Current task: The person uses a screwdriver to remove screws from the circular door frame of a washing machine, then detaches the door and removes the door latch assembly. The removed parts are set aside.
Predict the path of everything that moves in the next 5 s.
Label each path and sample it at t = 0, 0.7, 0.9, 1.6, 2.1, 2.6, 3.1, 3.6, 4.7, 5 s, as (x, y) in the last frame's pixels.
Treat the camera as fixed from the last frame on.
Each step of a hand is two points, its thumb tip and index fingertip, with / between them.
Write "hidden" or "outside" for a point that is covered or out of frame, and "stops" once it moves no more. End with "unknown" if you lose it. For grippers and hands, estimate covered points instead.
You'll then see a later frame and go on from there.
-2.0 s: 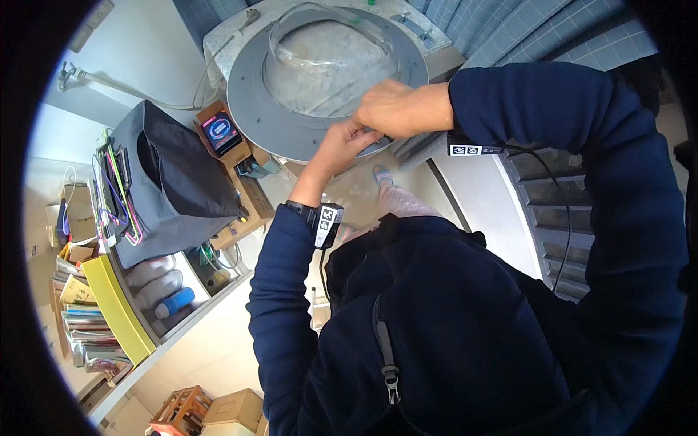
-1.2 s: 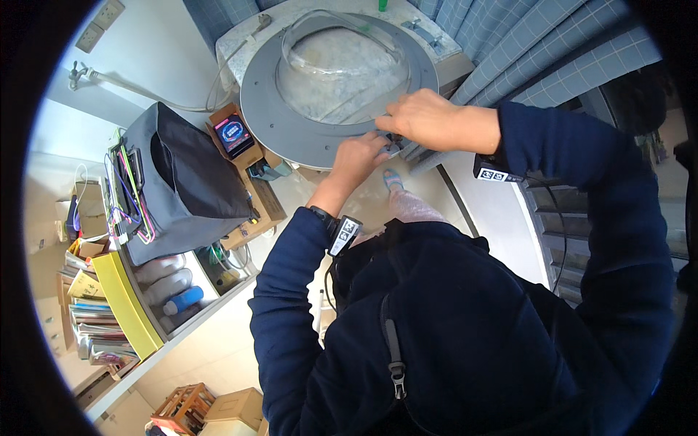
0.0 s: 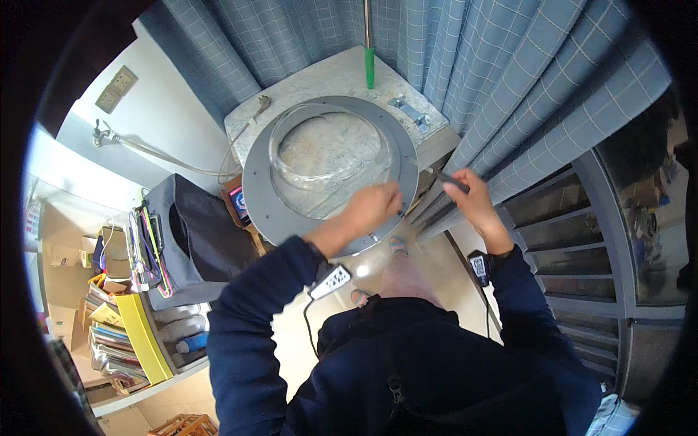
black-handled screwdriver: (450, 181) (478, 122) (473, 118) (379, 53) (277, 108) (281, 115) stops
left hand: (396, 199)/(391, 197) (398, 101)/(401, 117) (394, 98)/(397, 119) (209, 147)/(215, 149) (269, 131)/(268, 120) (283, 124)/(283, 120) (286, 121)/(287, 119) (281, 117)/(283, 111) stops
right hand: (446, 184)/(453, 180) (483, 128)/(483, 130) (479, 125)/(478, 126) (386, 52)/(379, 55) (276, 111)/(283, 106) (281, 112)/(291, 106) (280, 114)/(293, 106) (284, 110)/(284, 103) (281, 109)/(281, 102) (279, 114)/(295, 110)

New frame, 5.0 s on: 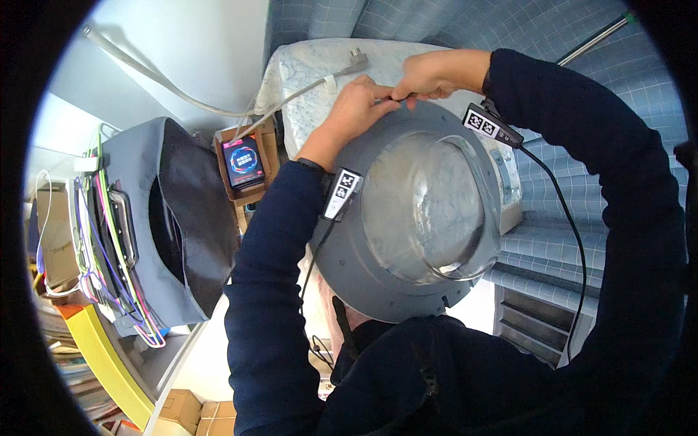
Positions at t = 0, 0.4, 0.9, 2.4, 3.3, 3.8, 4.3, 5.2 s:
black-handled screwdriver: (393, 98) (392, 96) (389, 101) (377, 99) (393, 96) stops
left hand: (394, 107)/(396, 96) (393, 107)/(394, 96) (391, 112)/(393, 100) (391, 104)/(385, 92) stops
right hand: (390, 101)/(412, 109) (400, 101)/(403, 85) (395, 112)/(401, 95) (380, 102)/(388, 83) (402, 94)/(407, 88) (405, 98)/(406, 94) (391, 95)/(389, 82) (388, 91)/(390, 79)

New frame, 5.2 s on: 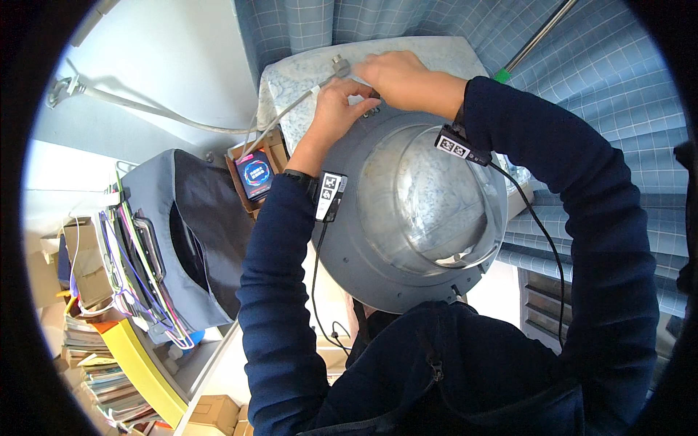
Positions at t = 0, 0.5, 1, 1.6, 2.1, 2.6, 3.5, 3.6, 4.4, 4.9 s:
black-handled screwdriver: (374, 95) (388, 91) (389, 101) (389, 97) (387, 98) (387, 99) (393, 90) (388, 93) (391, 94) (384, 97)
left hand: (377, 103)/(369, 90) (362, 119)/(361, 117) (365, 117)/(360, 111) (364, 122)/(362, 113) (365, 112)/(356, 107) (351, 98)/(354, 100) (376, 108)/(377, 95) (378, 106)/(379, 94) (343, 125)/(344, 114) (378, 109)/(375, 93)
right hand: (369, 92)/(369, 80) (391, 86)/(403, 77) (396, 94)/(403, 90) (387, 86)/(401, 82) (386, 87)/(399, 85) (399, 87)/(399, 86) (392, 91)/(401, 91) (387, 92)/(395, 91) (400, 100)/(402, 89) (396, 96)/(396, 88)

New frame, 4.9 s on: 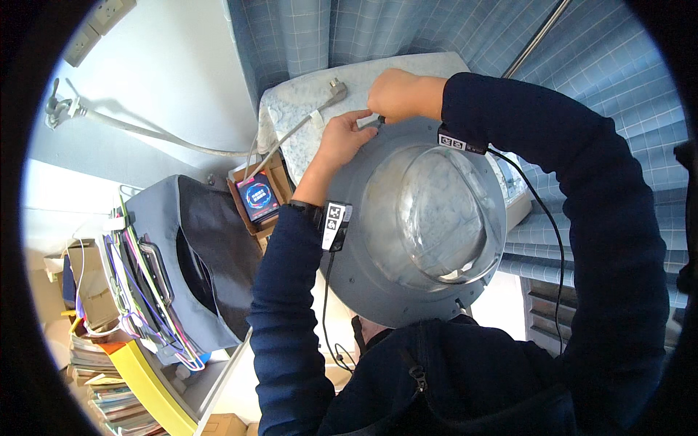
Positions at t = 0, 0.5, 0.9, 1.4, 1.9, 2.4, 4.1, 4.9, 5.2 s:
black-handled screwdriver: (381, 119) (388, 119) (391, 115) (394, 98) (401, 90) (393, 87) (381, 86) (394, 94) (376, 107)
left hand: (376, 131)/(372, 116) (394, 127)/(389, 123) (394, 122)/(389, 112) (402, 109)/(395, 99) (403, 105)/(394, 98) (400, 101)/(394, 94) (391, 103)/(385, 95) (409, 108)/(407, 99) (390, 114)/(382, 107)
right hand: (392, 118)/(393, 109) (397, 118)/(402, 113) (378, 109)/(401, 97) (402, 100)/(401, 94) (398, 92)/(412, 84) (407, 90)/(403, 80) (390, 88)/(391, 81) (408, 98)/(408, 92) (388, 108)/(383, 102)

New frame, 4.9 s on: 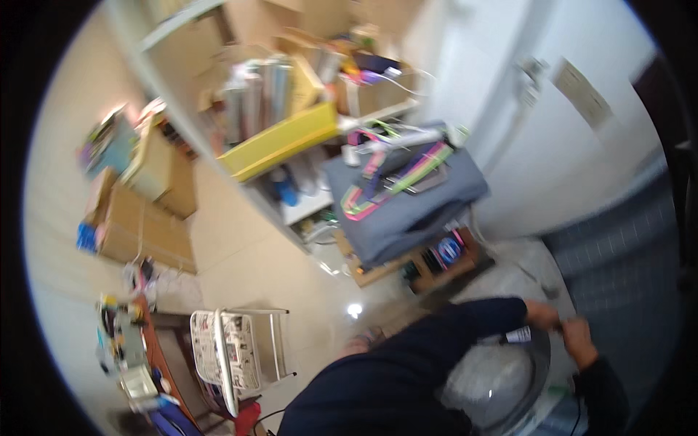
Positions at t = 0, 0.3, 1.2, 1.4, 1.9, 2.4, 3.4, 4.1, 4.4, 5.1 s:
left hand: (555, 342)/(558, 338) (548, 331)/(549, 325) (542, 329)/(539, 326) (542, 331)/(545, 326) (543, 334)/(544, 329) (547, 335)/(547, 327) (545, 329)/(546, 322) (541, 332)/(543, 324) (545, 331)/(549, 321) (539, 333)/(537, 324)
right hand: (559, 338)/(563, 337) (553, 328)/(555, 323) (552, 325)/(554, 326) (554, 323)/(559, 334) (547, 324)/(547, 316) (551, 331)/(556, 337) (552, 331)/(557, 335) (552, 327)/(553, 321) (550, 324)/(558, 313) (548, 326)/(557, 322)

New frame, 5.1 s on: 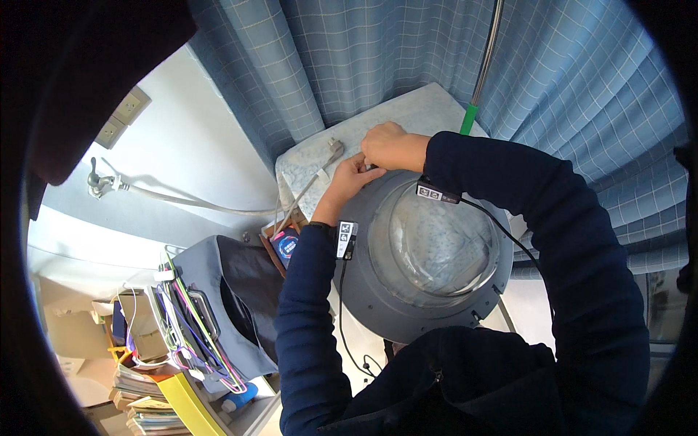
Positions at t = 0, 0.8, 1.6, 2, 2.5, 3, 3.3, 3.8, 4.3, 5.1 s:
black-handled screwdriver: (372, 166) hidden (444, 141) (534, 171) (548, 197) (546, 200) (555, 187) (529, 198) (512, 227) (522, 224)
left hand: (381, 173)/(372, 173) (375, 165)/(365, 156) (367, 184)/(362, 175) (372, 159)/(363, 162) (485, 180)/(473, 183) (477, 192)/(473, 189) (502, 195)/(499, 184) (318, 310)/(307, 301) (355, 324)/(342, 317) (358, 308)/(340, 294)
right hand: (375, 163)/(372, 150) (361, 168)/(354, 156) (451, 146)/(451, 134) (540, 179)/(547, 171) (550, 202)/(555, 195) (550, 203)/(549, 197) (563, 184)/(552, 182) (531, 190)/(522, 196) (508, 230)/(503, 233) (523, 208)/(496, 210)

